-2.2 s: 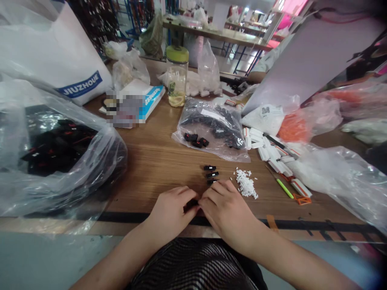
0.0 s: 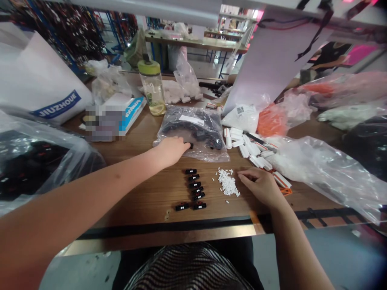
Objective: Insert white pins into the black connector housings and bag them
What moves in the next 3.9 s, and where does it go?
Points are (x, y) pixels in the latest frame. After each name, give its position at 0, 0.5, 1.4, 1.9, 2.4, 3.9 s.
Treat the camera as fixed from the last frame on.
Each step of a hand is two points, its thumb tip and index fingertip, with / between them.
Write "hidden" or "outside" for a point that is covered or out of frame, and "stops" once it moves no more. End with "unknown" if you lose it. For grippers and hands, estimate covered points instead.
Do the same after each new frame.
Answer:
black connector housing: (173, 160) (170, 170) (175, 190) (173, 195) (173, 195) (176, 197)
left hand: (177, 150)/(186, 149) (169, 173)/(178, 167) (173, 192)/(178, 188) (175, 197)/(179, 196) (175, 198)/(178, 195) (175, 199)/(177, 198)
right hand: (241, 175)/(237, 176) (241, 176)/(239, 177) (233, 177)/(233, 181) (183, 191)/(184, 195) (182, 191)/(183, 196) (190, 169)/(187, 172)

